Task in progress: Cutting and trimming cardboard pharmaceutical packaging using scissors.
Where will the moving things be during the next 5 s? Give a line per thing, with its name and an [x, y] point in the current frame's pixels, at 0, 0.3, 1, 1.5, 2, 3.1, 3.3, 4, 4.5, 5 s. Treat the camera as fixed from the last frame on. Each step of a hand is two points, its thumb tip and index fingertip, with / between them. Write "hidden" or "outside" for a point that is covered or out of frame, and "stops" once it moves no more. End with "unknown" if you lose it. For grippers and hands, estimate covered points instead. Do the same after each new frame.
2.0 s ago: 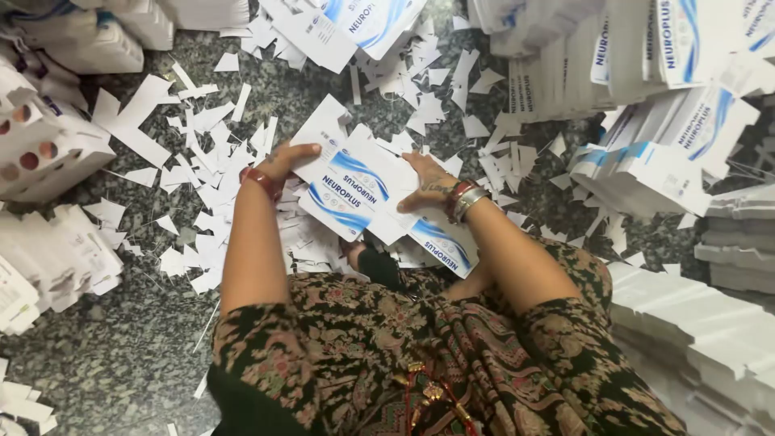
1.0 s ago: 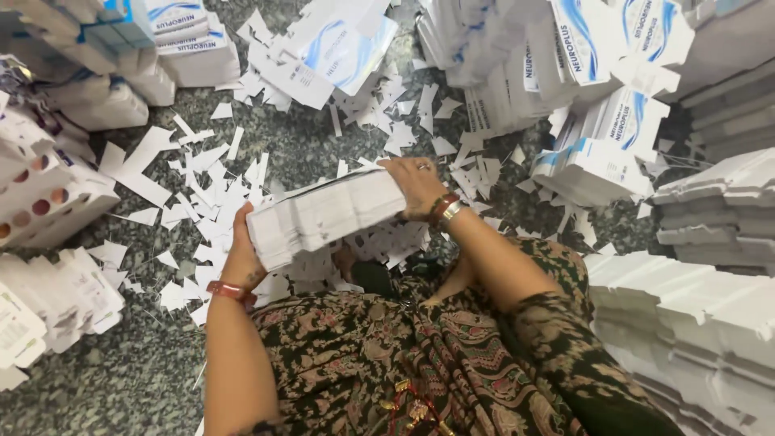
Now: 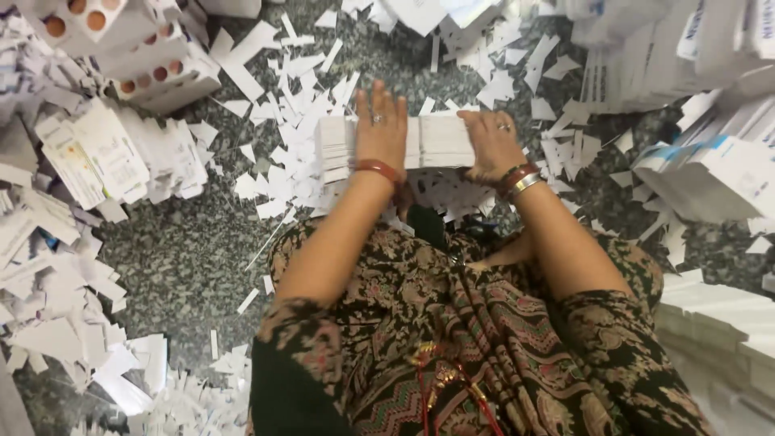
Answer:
stack of flat white Neuroplus cartons: [402, 143] [414, 143] [433, 140] [423, 141] [423, 144] [414, 144] [415, 145] [418, 146] [414, 139] [412, 145]
blue-handled scissors: hidden hidden hidden hidden [476, 207] [477, 173] [473, 172] [461, 194] [444, 203] [447, 232]
left hand: [397, 150]/[401, 93] [409, 127]/[409, 95] [419, 151]/[418, 96] [414, 146]/[408, 98] [412, 156]/[406, 101] [404, 136]/[400, 105] [403, 139]/[400, 106] [408, 154]/[403, 111] [406, 137]/[401, 111] [402, 163]/[397, 115]
right hand: [471, 173]/[463, 113] [464, 182]/[476, 111] [458, 220]/[460, 206] [464, 218]/[464, 205] [473, 211]/[480, 204] [495, 208]/[479, 183] [496, 206]/[477, 179] [480, 216]/[477, 204] [459, 234]/[449, 232] [472, 255]/[451, 251]

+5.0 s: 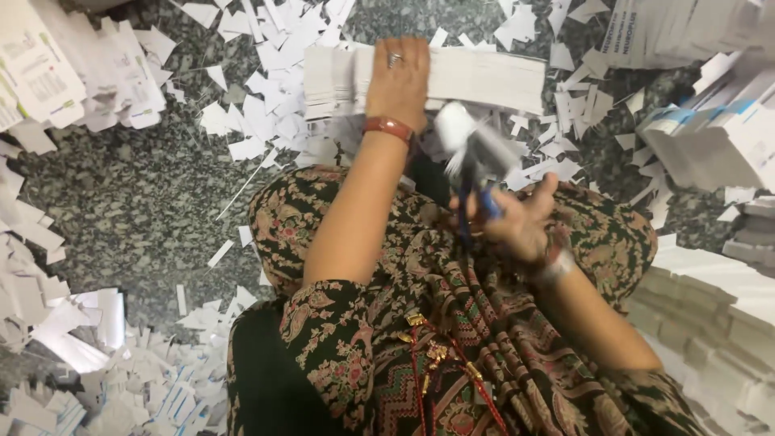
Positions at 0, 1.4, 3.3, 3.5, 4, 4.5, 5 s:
stack of flat white Neuroplus cartons: [430, 80] [440, 75] [513, 73] [480, 75] [437, 84] [442, 75] [456, 82]
blue-handled scissors: [472, 188] [502, 97] hidden [552, 118] [502, 123] [472, 147] [490, 193]
left hand: [413, 102]/[417, 36] [426, 66]/[429, 29] [497, 63]/[498, 49] [467, 85]/[471, 55] [424, 75]/[424, 39] [430, 76]/[436, 36] [440, 86]/[452, 31]
right hand: [500, 216]/[474, 210] [519, 117]/[519, 110] unknown

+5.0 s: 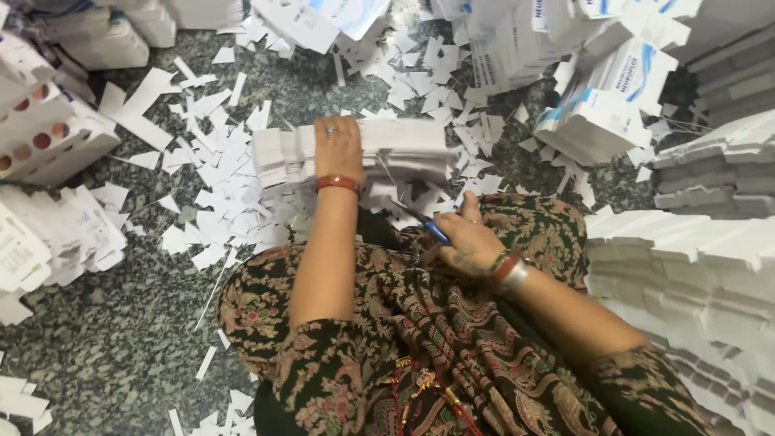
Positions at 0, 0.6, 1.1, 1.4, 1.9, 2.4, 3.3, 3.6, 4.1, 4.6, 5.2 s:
stack of flat white Neuroplus cartons: [363, 149] [383, 140] [400, 133] [400, 133] [398, 141] [390, 143] [379, 153] [378, 155] [384, 152] stops
blue-handled scissors: [427, 224] [480, 141] [468, 134] [471, 131] [466, 144] [465, 148] [438, 153] [428, 154] [427, 191] [414, 196] [417, 199]
left hand: [353, 156]/[344, 115] [373, 160]/[360, 112] [393, 165]/[379, 108] [390, 172]/[377, 110] [396, 172]/[381, 115] [384, 177]/[352, 124] [367, 150]/[357, 122] [368, 153]/[356, 129] [375, 165]/[371, 124] [373, 166]/[375, 127] [373, 157]/[377, 123]
right hand: [448, 244]/[432, 234] [478, 158]/[476, 146] [473, 155]/[470, 133] [474, 156]/[469, 134] [469, 163]/[466, 146] [470, 156]/[466, 153] [473, 175]/[449, 155] [452, 177]/[436, 160] [439, 211]/[436, 208] [459, 189]/[418, 208] [453, 205]/[420, 211]

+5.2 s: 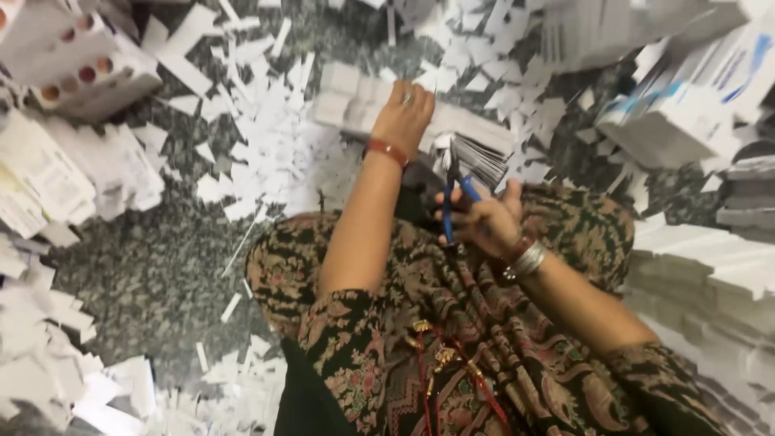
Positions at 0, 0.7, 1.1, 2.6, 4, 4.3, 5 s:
stack of flat white Neuroplus cartons: [430, 121] [439, 112] [425, 118] [424, 122] [416, 126] [420, 130] [413, 141]
blue-handled scissors: [455, 182] [610, 302] [465, 211] hidden hidden hidden hidden
left hand: [413, 130]/[423, 91] [422, 131]/[431, 77] [409, 126]/[411, 84] [413, 106]/[407, 82] [403, 137]/[401, 87] [410, 147]/[413, 90] [388, 104]/[378, 101]
right hand: [495, 193]/[456, 194] [555, 285]/[545, 257] [480, 227]/[464, 193] [427, 205]/[427, 157] [453, 169]/[469, 101] [456, 165]/[464, 100] [459, 167]/[464, 108]

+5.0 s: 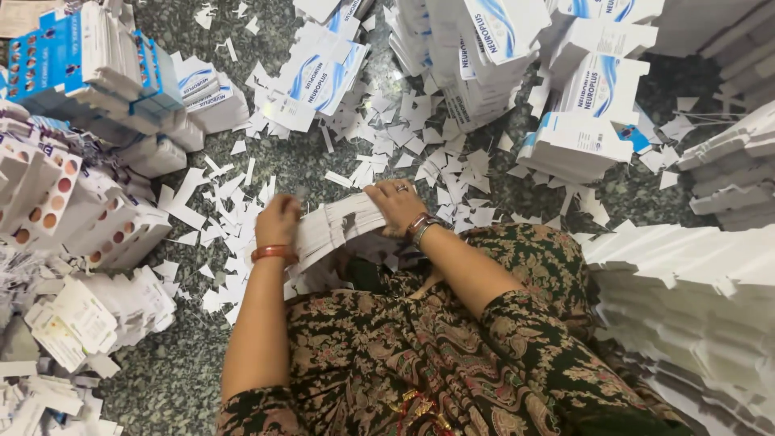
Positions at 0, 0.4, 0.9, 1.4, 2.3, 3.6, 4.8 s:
stack of flat white Neuroplus cartons: [333, 226] [324, 225] [333, 220] [333, 221] [330, 205] [322, 220] [327, 224]
blue-handled scissors: hidden hidden hidden hidden hidden [395, 219] [351, 255]
left hand: [296, 207]/[292, 205] [327, 253]/[298, 196] [330, 236]/[311, 188] [330, 241]/[309, 187] [322, 228]/[304, 183] [311, 218]/[297, 195] [318, 233]/[307, 201]
right hand: [384, 236]/[367, 189] [383, 235]/[365, 187] [380, 230]/[363, 183] [380, 233]/[364, 182] [375, 194]/[382, 170] [404, 249]/[389, 226] [371, 271]/[360, 271]

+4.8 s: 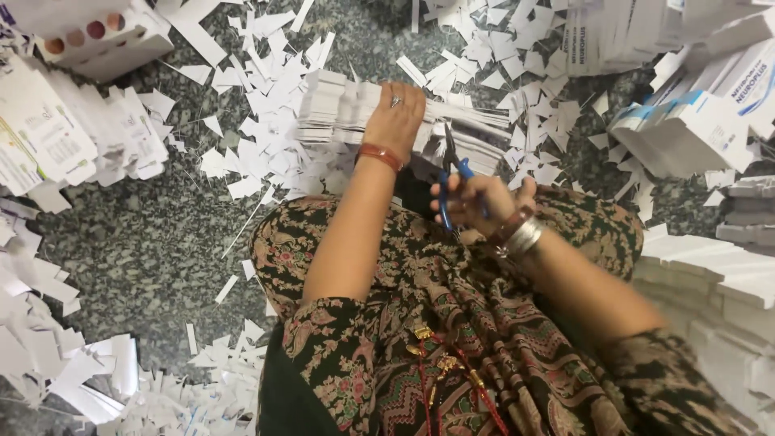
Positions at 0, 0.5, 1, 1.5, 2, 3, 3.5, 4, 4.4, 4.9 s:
stack of flat white Neuroplus cartons: [421, 121] [419, 121] [427, 114] [416, 120] [423, 117] [411, 116] [416, 118] [416, 107] [425, 116] [391, 120]
blue-handled scissors: [453, 167] [482, 232] [534, 136] [508, 148] [491, 116] [472, 170] [471, 120] [483, 199] [466, 207] [509, 150]
left hand: [405, 128]/[414, 83] [409, 114]/[409, 80] [412, 122]/[417, 71] [403, 122]/[410, 70] [411, 118]/[412, 79] [417, 128]/[417, 111] [402, 122]/[402, 112] [388, 92]/[390, 81] [414, 103]/[415, 75] [381, 109]/[383, 86]
right hand: [469, 193]/[456, 189] [497, 257]/[466, 243] [504, 178]/[511, 152] [500, 183]/[499, 160] [509, 151]/[495, 124] [494, 201]/[474, 179] [488, 143]/[483, 129] [493, 220]/[472, 198] [491, 217]/[475, 201] [538, 185]/[520, 155]

